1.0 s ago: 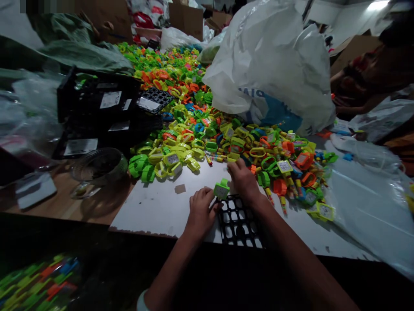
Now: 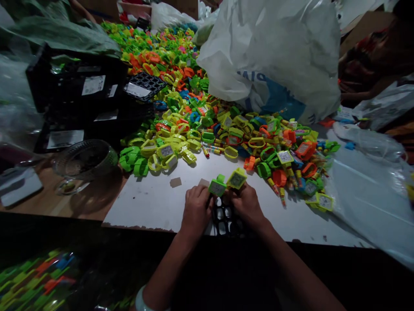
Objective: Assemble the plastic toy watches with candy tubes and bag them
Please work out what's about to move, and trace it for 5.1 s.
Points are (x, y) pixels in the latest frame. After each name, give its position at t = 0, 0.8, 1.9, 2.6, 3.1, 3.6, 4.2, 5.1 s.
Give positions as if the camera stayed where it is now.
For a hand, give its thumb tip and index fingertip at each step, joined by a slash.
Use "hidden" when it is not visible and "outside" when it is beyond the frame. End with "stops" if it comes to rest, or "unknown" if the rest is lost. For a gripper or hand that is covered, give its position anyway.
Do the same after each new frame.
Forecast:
green toy watch with candy tube: (217, 187) (208, 184) (209, 185) (205, 182) (205, 184) (206, 185) (205, 184) (192, 191)
yellow toy watch with candy tube: (237, 180) (219, 183) (219, 183) (219, 183) (219, 183) (219, 183) (219, 183) (207, 189)
green toy watch with candy tube: (263, 170) (261, 172) (242, 178) (231, 184) (231, 184) (231, 184) (231, 184) (219, 184)
orange toy watch with candy tube: (279, 177) (279, 177) (279, 177) (279, 177) (254, 181) (239, 186) (238, 182) (227, 180)
yellow toy watch with candy tube: (285, 157) (285, 157) (285, 157) (285, 157) (285, 157) (285, 157) (298, 177) (238, 178)
left hand: (212, 196)/(214, 194) (206, 196)/(207, 196) (207, 196)/(208, 196) (207, 195)/(207, 197) (206, 197)/(206, 199) (206, 197)/(207, 197) (207, 197)/(206, 198) (198, 203)/(195, 203)
right hand: (227, 189)/(228, 185) (270, 183)/(274, 186) (229, 191)/(231, 186) (258, 189)/(259, 183) (240, 193)/(241, 190) (236, 195)/(232, 192) (272, 182)/(274, 182) (234, 188)/(229, 181)

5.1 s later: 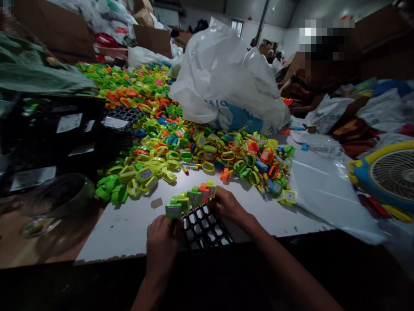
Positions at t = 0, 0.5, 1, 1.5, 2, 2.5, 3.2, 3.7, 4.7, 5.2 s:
green toy watch with candy tube: (173, 209) (160, 211) (161, 210) (164, 210) (164, 209) stops
yellow toy watch with candy tube: (183, 203) (164, 202) stops
green toy watch with candy tube: (194, 197) (175, 194) stops
orange toy watch with candy tube: (204, 193) (183, 188) (178, 190) stops
yellow toy watch with candy tube: (211, 189) (188, 183) stops
green toy watch with candy tube: hidden hidden hidden hidden (237, 179) (221, 191) (179, 218) (172, 222) (171, 218) (171, 218)
orange toy watch with candy tube: (225, 175) (227, 195) (225, 195) (214, 195) (214, 195) (214, 195) (214, 195) (214, 195) (198, 202) (198, 202)
left hand: (179, 220)/(178, 221) (169, 221)/(163, 225) (169, 220)/(165, 224) (170, 221)/(166, 224) (169, 220)/(166, 225) (170, 220)/(167, 224) (168, 222)/(170, 224) (165, 224)/(169, 226) (176, 227)/(179, 226) (176, 226)/(177, 225)
right hand: (212, 199)/(207, 194) (232, 188)/(229, 185) (232, 189)/(236, 193) (231, 184)/(227, 176) (240, 191)/(243, 185) (209, 206)/(210, 203) (174, 228)/(174, 226) (176, 231)/(170, 229) (185, 217)/(188, 218) (190, 216)/(191, 217)

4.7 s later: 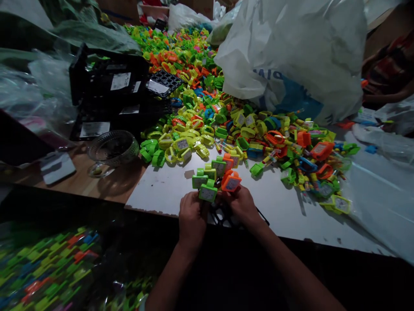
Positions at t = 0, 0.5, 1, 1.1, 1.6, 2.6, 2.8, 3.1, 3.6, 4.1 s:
green toy watch with candy tube: (199, 180) (199, 180) (199, 179) (197, 179) (197, 178) (187, 178) (187, 180) hidden hidden hidden
orange toy watch with candy tube: (231, 181) (230, 182) (221, 186) (219, 186) (219, 186) (219, 186) (219, 186) hidden hidden hidden
green toy watch with candy tube: (257, 169) (257, 169) (257, 169) (257, 169) (253, 173) (219, 183) (219, 183) hidden hidden hidden
light green toy watch with candy tube: hidden hidden hidden hidden (243, 143) (243, 143) (248, 145) (245, 166) (229, 179) (232, 181)
left hand: (207, 200)/(209, 200) (207, 199)/(207, 198) (207, 199)/(207, 199) (208, 199)/(208, 198) (207, 198)/(207, 196) (200, 201)/(201, 199) (190, 204)/(187, 194) (228, 173)/(227, 150) (233, 167)/(232, 152) (239, 168)/(237, 152)
right hand: (218, 193)/(219, 195) (222, 194)/(221, 194) (219, 194)/(215, 193) (240, 183)/(233, 175) (239, 183)/(237, 180) (245, 160)/(246, 160) (251, 160)/(253, 158) (231, 182)/(231, 178) (223, 189)/(220, 187) (267, 154)/(260, 152)

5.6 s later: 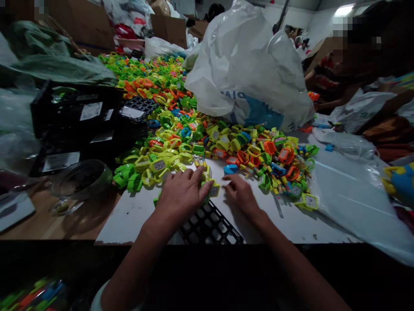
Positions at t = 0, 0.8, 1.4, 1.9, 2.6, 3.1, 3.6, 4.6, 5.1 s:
orange toy watch with candy tube: hidden (196, 212) (185, 221) stops
left hand: (211, 182)/(204, 167) (200, 184)/(201, 167) (202, 185)/(201, 167) (205, 183)/(205, 167) (204, 182)/(205, 166) unknown
right hand: (226, 185)/(223, 180) (188, 229)/(188, 227) (184, 227)/(180, 224) unknown

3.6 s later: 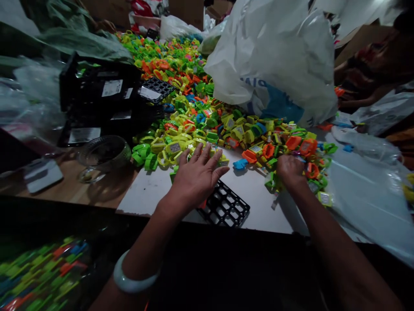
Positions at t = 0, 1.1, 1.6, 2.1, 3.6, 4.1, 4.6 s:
yellow toy watch with candy tube: hidden hidden hidden hidden (228, 175) (216, 184) (218, 185)
left hand: (226, 168)/(221, 151) (203, 158)/(211, 151) unknown

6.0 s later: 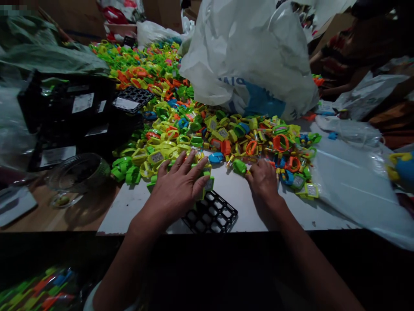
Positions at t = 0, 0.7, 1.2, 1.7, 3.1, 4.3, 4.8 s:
green toy watch with candy tube: (240, 167) (220, 175) (214, 179) (213, 180) hidden hidden hidden
yellow toy watch with candy tube: hidden (244, 158) (244, 158) (244, 158) (195, 209) (192, 215) (193, 214)
left hand: (207, 176)/(208, 158) (212, 172)/(210, 156) (212, 176)/(217, 160) (210, 176)/(217, 166) (204, 175)/(209, 160) (212, 179)/(209, 158) (212, 174)/(209, 156)
right hand: (247, 171)/(250, 172) (215, 188)/(213, 180) (216, 192)/(209, 184) (213, 187)/(209, 186) (202, 215)/(196, 213) (193, 216)/(186, 210) (226, 173)/(223, 174)

